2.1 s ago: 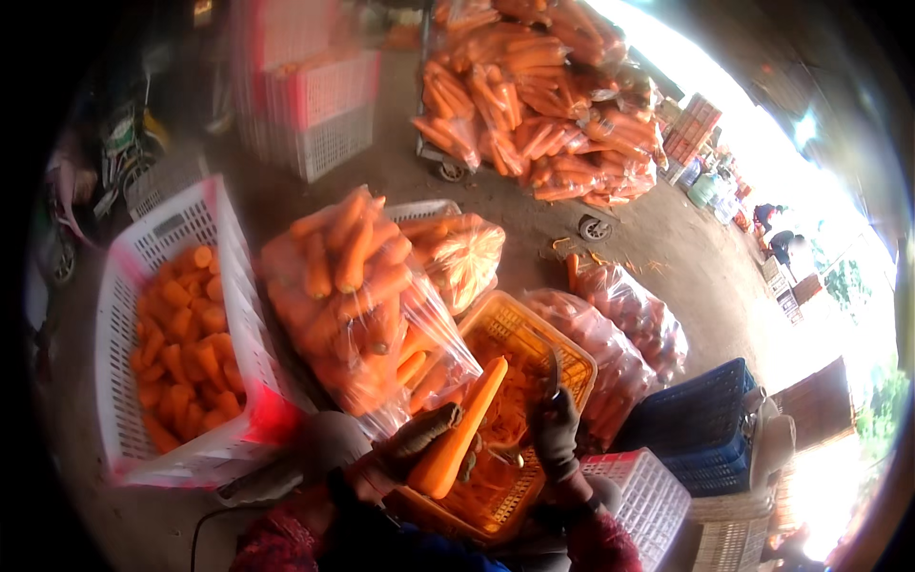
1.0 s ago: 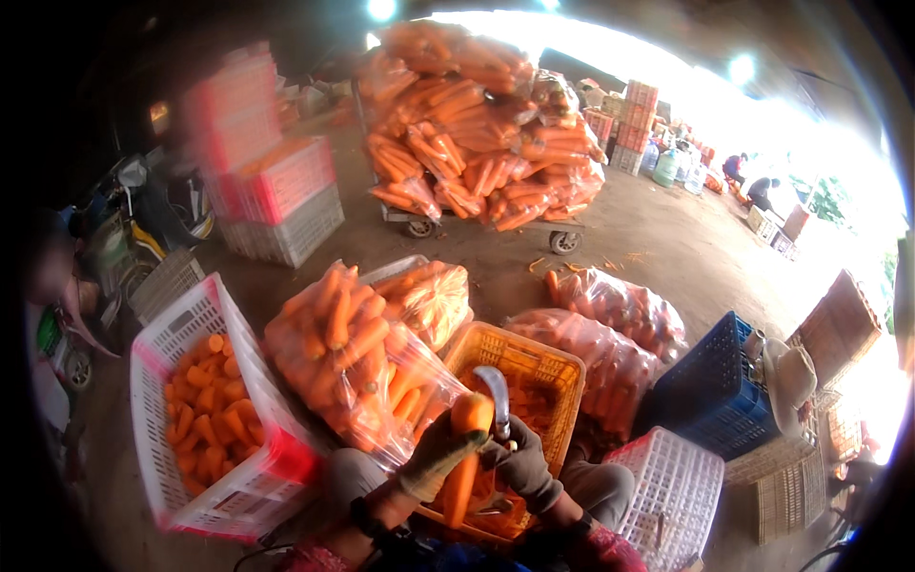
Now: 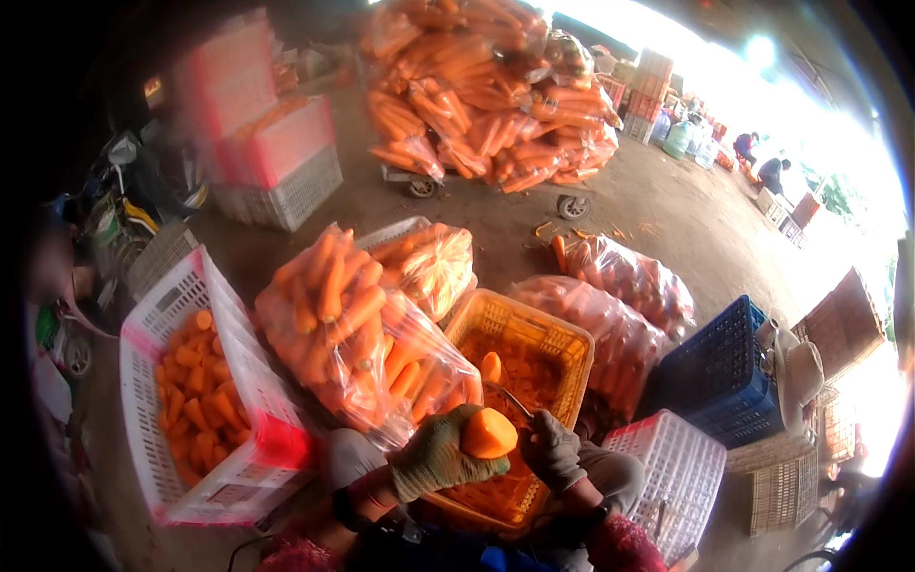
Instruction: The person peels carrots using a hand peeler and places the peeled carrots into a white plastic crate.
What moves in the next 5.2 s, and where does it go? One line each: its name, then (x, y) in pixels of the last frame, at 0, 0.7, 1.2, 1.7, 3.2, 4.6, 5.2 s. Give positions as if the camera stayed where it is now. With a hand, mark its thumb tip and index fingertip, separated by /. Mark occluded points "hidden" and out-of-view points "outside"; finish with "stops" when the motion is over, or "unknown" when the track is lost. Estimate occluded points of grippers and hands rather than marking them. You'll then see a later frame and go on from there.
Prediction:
curved knife with hand peeler: (526, 415) (488, 360) (276, 382) (409, 356) (546, 417) (515, 427) (533, 385)
large thick carrot: (486, 436) (408, 393) (185, 455) hidden hidden hidden hidden
medium carrot: hidden hidden hidden hidden (461, 402) (467, 437) (483, 438)
left hand: (506, 471)/(497, 431) (418, 448)/(423, 458) (200, 455)/(188, 447) (414, 464)/(401, 448) (468, 413)/(448, 400) (446, 419)/(462, 419) (471, 424)/(482, 416)
right hand: (528, 430)/(535, 425) (460, 382)/(467, 350) (292, 388)/(286, 374) (387, 369)/(390, 363) (535, 412)/(531, 413) (500, 426)/(498, 427) (512, 390)/(516, 380)

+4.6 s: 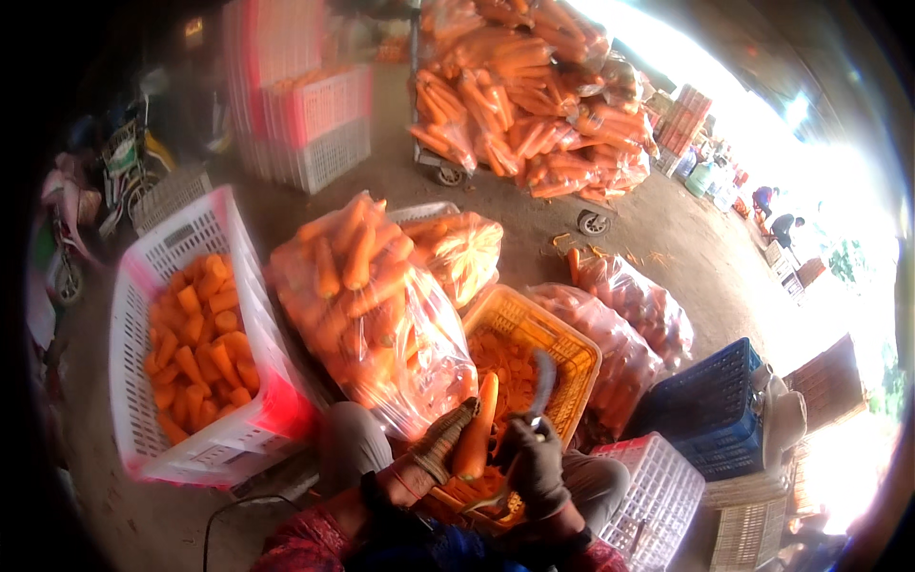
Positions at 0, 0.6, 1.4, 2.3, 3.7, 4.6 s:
curved knife with hand peeler: (532, 422) (552, 383) (529, 375) (527, 372) (534, 375) (536, 376)
left hand: (459, 404)/(475, 407) (473, 414)/(483, 408) (482, 409)/(498, 411) (464, 395)/(480, 394) (467, 400)/(491, 411) (475, 406)/(494, 412)
right hand: (518, 419)/(514, 420) (530, 385)/(534, 377) (521, 375)/(515, 378) (519, 368)/(518, 363) (525, 375)/(518, 366) (525, 372)/(525, 370)

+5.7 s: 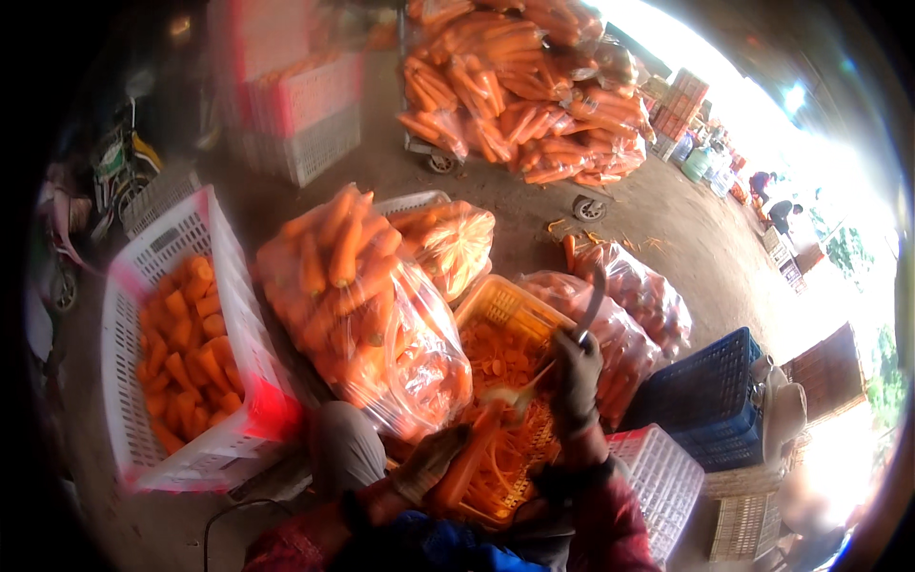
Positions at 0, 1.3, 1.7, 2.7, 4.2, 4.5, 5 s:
curved knife with hand peeler: (575, 340) (536, 401) (528, 414) (511, 363) (578, 406) (581, 402) (586, 401)
medium carrot: (473, 448) (492, 418) (472, 437) (462, 406) hidden hidden hidden
left hand: (465, 437)/(479, 428) (504, 428)/(505, 404) (500, 439)/(491, 434) (464, 455)/(463, 450) (412, 401)/(401, 396) (423, 392)/(426, 364) (438, 381)/(434, 358)
right hand: (565, 340)/(568, 336) (519, 405)/(524, 388) (528, 421)/(539, 401) (486, 376)/(485, 352) (576, 392)/(567, 388) (583, 386)/(572, 385) (583, 388)/(574, 387)

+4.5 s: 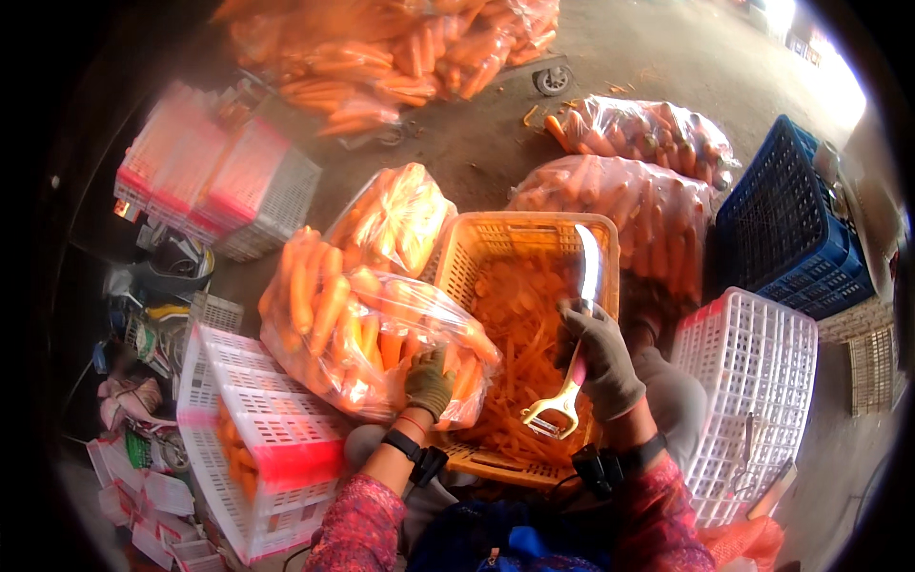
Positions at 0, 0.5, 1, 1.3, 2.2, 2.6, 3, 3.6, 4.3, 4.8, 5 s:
curved knife with hand peeler: (580, 329) (585, 325) (581, 325) (566, 340) (554, 332) (545, 338) (509, 344) (509, 331) (558, 307) (569, 368) (559, 372)
slender tapered carrot: hidden hidden hidden hidden (444, 403) (481, 394) (476, 390) (476, 386) (481, 412) (502, 417) (501, 406)
left hand: (453, 371)/(442, 343) (460, 354)/(446, 334) (495, 356)/(474, 349) (491, 358)/(466, 350) (436, 408)/(466, 407) (464, 396)/(479, 389) (452, 388)/(474, 383) (457, 376)/(480, 372) (469, 394)/(488, 400) (506, 429)/(492, 415) (509, 419)/(493, 407)
right hand: (569, 310)/(562, 310) (570, 312)/(563, 313) (564, 313)/(558, 315) (546, 332)/(543, 333) (539, 321)/(535, 319) (520, 332)/(534, 315) (480, 348)/(492, 328) (487, 330)/(498, 316) (547, 288)/(548, 288) (557, 360)/(559, 370) (544, 363)/(546, 371)

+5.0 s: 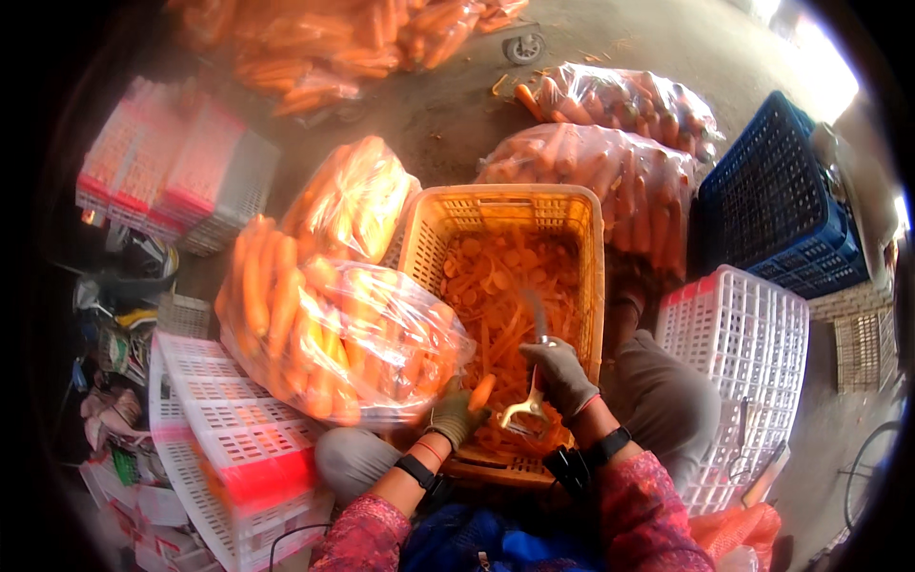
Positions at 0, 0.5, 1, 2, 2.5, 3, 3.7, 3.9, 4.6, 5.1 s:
curved knife with hand peeler: (540, 360) (509, 402) (501, 392) (457, 372) (481, 388) (469, 411) (478, 379) (482, 377) (508, 353) (531, 334)
slender tapered carrot: (479, 396) (466, 347) (405, 346) (371, 332) (383, 327) (392, 298) (419, 294) (426, 300) (348, 289) (365, 303)
open clear plastic bag of carrots: (340, 329) (336, 336) (332, 339) (317, 332) (317, 333) (315, 327) (325, 328) (326, 322) (332, 327) (313, 322)
left hand: (488, 410)/(470, 397) (465, 339)/(468, 342) (393, 338)/(420, 339) (356, 318)/(388, 324) (370, 312)/(397, 320) (387, 273)/(402, 275) (417, 270)/(434, 283) (421, 278)/(441, 295) (333, 263)/(355, 268) (358, 284)/(381, 292)
right hand: (523, 351)/(526, 359) (503, 415)/(493, 404) (484, 397)/(493, 393) (449, 385)/(458, 370) (466, 412)/(461, 403) (459, 449)/(449, 443) (488, 394)/(488, 385) (493, 391)/(493, 384) (533, 373)/(522, 362) (531, 352)/(539, 336)

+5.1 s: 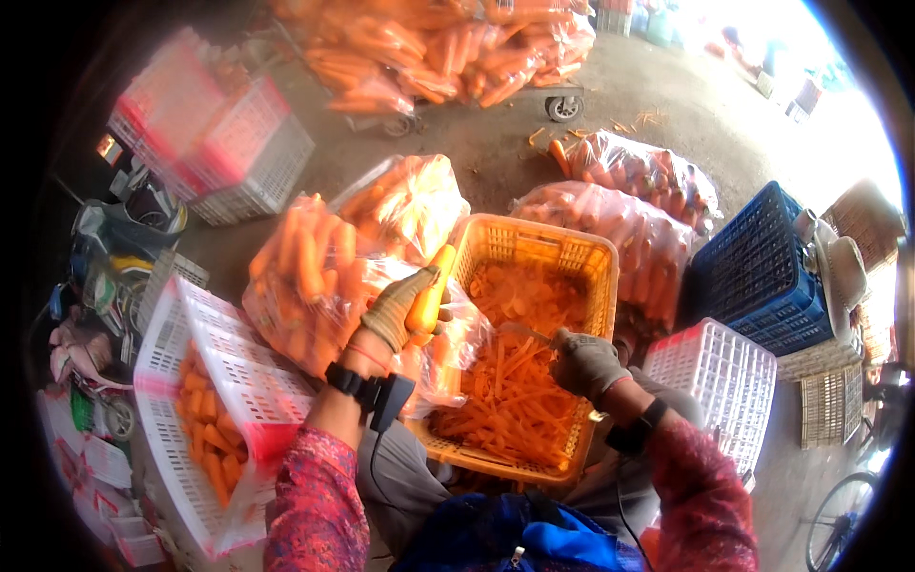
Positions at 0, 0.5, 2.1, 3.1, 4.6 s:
curved knife with hand peeler: (558, 346) (550, 373) (565, 281) (578, 264) (565, 257)
slender tapered carrot: (430, 292) (443, 382) (471, 421) (471, 393) (472, 384)
left hand: (432, 274)/(445, 287) (425, 367)/(448, 369) (463, 434)/(465, 398) (458, 389)/(478, 378) (433, 376)/(479, 357)
right hand: (556, 360)/(563, 349) (531, 372)/(538, 368) (553, 274)/(549, 280) (562, 254)/(565, 257) (550, 243)/(553, 249)

